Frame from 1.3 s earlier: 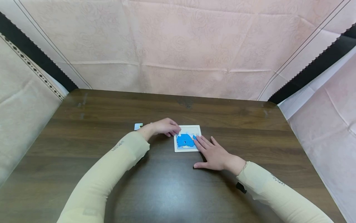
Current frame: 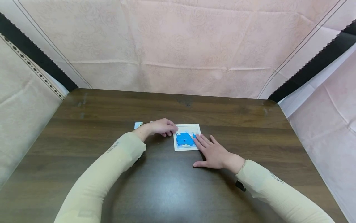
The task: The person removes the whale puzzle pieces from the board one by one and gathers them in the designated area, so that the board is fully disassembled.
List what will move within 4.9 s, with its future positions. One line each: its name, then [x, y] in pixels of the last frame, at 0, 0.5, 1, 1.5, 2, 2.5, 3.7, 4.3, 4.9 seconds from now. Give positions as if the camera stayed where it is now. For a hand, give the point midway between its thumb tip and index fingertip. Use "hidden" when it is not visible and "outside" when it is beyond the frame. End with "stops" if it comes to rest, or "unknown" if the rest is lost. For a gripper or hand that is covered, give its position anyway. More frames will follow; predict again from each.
blue whale head puzzle piece: [181, 137] [181, 137] [181, 137] [181, 137] [181, 137] [181, 136] [162, 126] [148, 131] [138, 136]
left hand: [176, 131] [179, 130] [180, 129] [179, 130] [180, 130] [181, 132] [160, 123] [146, 127] [137, 132]

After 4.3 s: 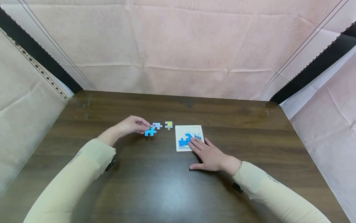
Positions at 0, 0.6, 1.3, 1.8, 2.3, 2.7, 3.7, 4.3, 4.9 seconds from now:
blue whale head puzzle piece: [150, 132] [141, 137] stops
left hand: [149, 128] [140, 132] [137, 134] [149, 128] [179, 127] [183, 129] [188, 130] stops

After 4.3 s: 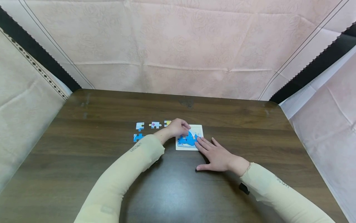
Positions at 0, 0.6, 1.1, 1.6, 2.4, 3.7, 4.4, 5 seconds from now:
blue cross-shaped puzzle piece: [190, 137] [190, 136] [185, 130] [177, 128] [163, 132] [154, 136] stops
left hand: [189, 131] [190, 131] [184, 124] [175, 122] [161, 125] [151, 129] [177, 127] [191, 132]

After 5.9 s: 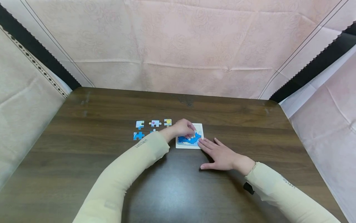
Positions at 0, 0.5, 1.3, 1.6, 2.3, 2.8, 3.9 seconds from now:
whale tail puzzle piece: [197, 135] [198, 135] [189, 124] [184, 124] [170, 127] [167, 132] [170, 135]
left hand: [194, 132] [195, 131] [186, 122] [180, 122] [166, 124] [163, 129] [174, 130]

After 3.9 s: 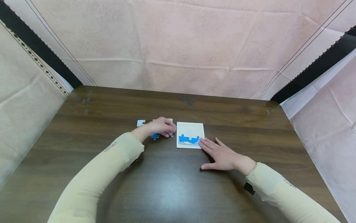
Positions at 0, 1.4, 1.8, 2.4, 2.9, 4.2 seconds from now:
blue corner puzzle piece: [182, 140] [182, 140] [182, 140] [183, 141] [183, 140] [160, 134]
left hand: [175, 130] [183, 137] [184, 140] [183, 142] [181, 137] [159, 129]

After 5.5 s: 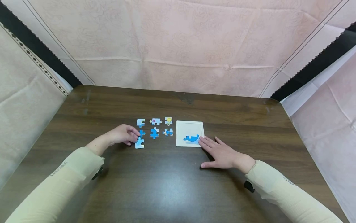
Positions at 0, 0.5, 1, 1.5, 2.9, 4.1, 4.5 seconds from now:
whale belly puzzle piece: [190, 139] [190, 139] [190, 139] [190, 139] [191, 139] [184, 134] [175, 134]
left hand: [138, 138] [150, 131] [175, 131] [182, 135] [189, 137] [179, 132] [171, 131]

